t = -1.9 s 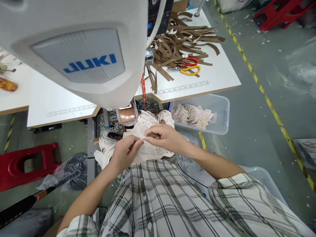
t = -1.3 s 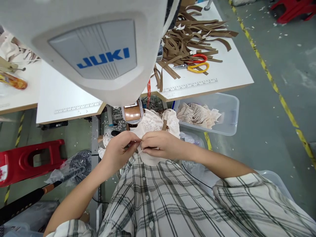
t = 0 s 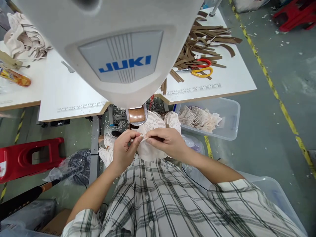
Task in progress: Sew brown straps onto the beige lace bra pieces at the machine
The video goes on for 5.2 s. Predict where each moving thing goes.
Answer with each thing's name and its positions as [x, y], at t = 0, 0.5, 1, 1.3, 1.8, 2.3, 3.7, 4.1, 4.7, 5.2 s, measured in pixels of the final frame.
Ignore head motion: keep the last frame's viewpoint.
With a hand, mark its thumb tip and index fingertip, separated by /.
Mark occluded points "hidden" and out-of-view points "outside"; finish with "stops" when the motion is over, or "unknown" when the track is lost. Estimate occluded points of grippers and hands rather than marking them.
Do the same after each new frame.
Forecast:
beige lace bra with brown straps: [152, 135] [154, 135] [154, 134] [158, 140] [155, 135] [147, 134] [158, 128] [157, 129] [150, 132] [131, 143]
left hand: [140, 137]/[142, 138] [146, 140]/[148, 140] [148, 137]/[147, 140] [141, 129]/[140, 130] [130, 127]/[137, 120] [127, 125]/[135, 120] [136, 121]/[137, 117] [136, 122]/[136, 113] [134, 128]/[135, 126] [107, 139]/[112, 141]
right hand: [148, 138]/[145, 140] [152, 137]/[154, 141] [152, 139]/[151, 141] [148, 125]/[152, 128] [141, 117]/[144, 118] [144, 123]/[142, 112] [146, 105]/[138, 101] [145, 106]/[140, 98] [149, 122]/[151, 126] [117, 137]/[113, 131]

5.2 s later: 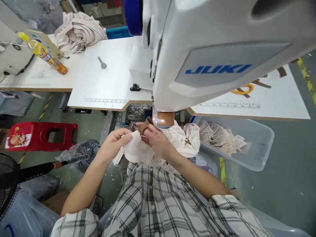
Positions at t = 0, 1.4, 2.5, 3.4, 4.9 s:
beige lace bra with brown straps: [153, 144] [179, 142] [172, 146] [168, 145] [184, 153]
red and yellow scissors: [240, 88] [240, 88] [174, 146] [171, 150] [241, 85]
left hand: [131, 134]/[133, 137] [151, 132]/[148, 139] [156, 135]/[157, 143] [152, 131]/[151, 140] [170, 130]/[168, 137]
right hand: [142, 134]/[137, 127] [202, 106]/[194, 100] [173, 153]/[171, 142] [172, 154]/[168, 144] [181, 123]/[180, 125]

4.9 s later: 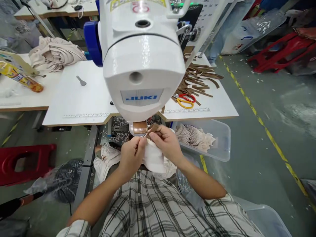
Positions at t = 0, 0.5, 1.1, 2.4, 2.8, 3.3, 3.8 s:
beige lace bra with brown straps: [156, 157] [153, 145] [153, 142] [154, 143] [150, 142] [149, 142] [151, 150]
left hand: [143, 138]/[143, 145] [138, 133]/[139, 128] [137, 131]/[137, 126] [135, 131]/[135, 128] [132, 131]/[133, 128] [129, 130]/[131, 128] [135, 139]/[135, 132]
right hand: [150, 132]/[151, 133] [145, 116]/[147, 116] [144, 113]/[145, 114] [146, 114]/[144, 115] [147, 116]/[144, 116] [146, 117]/[146, 116] [151, 131]/[152, 135]

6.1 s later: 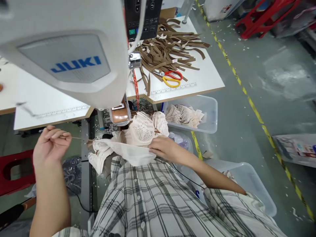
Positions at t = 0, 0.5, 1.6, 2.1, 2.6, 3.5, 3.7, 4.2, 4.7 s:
beige lace bra with brown straps: [136, 145] [134, 144] [128, 141] [131, 136] [122, 138] [121, 140] [121, 140] [122, 138] [124, 138]
left hand: [51, 125]/[54, 131] [35, 129]/[40, 138] [124, 151]/[138, 152] [122, 143]/[124, 143] unknown
right hand: [149, 150]/[148, 152] [158, 137]/[160, 133] [122, 137]/[123, 138] [128, 144]/[129, 140] [130, 145]/[130, 141] [125, 140]/[125, 141] [123, 139]/[120, 140] [128, 144]/[128, 145] [130, 138]/[127, 138]

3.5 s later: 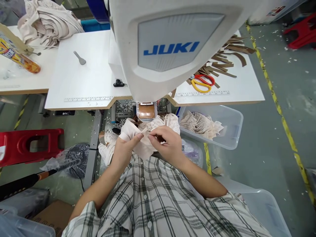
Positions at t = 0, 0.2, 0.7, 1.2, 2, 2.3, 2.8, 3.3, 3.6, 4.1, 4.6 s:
beige lace bra with brown straps: [144, 135] [145, 135] [146, 133] [148, 133] [155, 131] [155, 130] [154, 131] [147, 125] [150, 124] [150, 123] [152, 123]
left hand: [143, 134]/[142, 133] [144, 134]/[143, 129] [148, 140]/[147, 136] [146, 136]/[146, 136] [153, 137]/[153, 138] [155, 134]/[152, 137] [136, 134]/[141, 127] [137, 145]/[131, 112] [141, 130]/[147, 116] [143, 128]/[151, 111] [144, 125]/[151, 110]
right hand: [149, 135]/[148, 136] [147, 135]/[143, 134] [151, 140]/[151, 141] [154, 134]/[150, 134] [158, 136]/[155, 134] [157, 135]/[156, 135] [161, 133]/[160, 134] [158, 114]/[165, 115] [154, 112]/[165, 111] [155, 107]/[152, 109] [159, 109]/[153, 109]

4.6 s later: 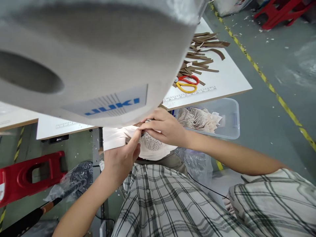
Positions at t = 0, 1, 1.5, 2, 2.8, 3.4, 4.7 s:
beige lace bra with brown straps: [143, 142] [143, 140] [146, 141] [149, 137] [149, 138] [155, 148] [142, 152]
left hand: [136, 144]/[139, 128] [141, 142]/[135, 128] [142, 141]/[134, 128] [145, 139]/[135, 124] [143, 144]/[122, 124] [152, 178]/[156, 165] [135, 153]/[139, 163]

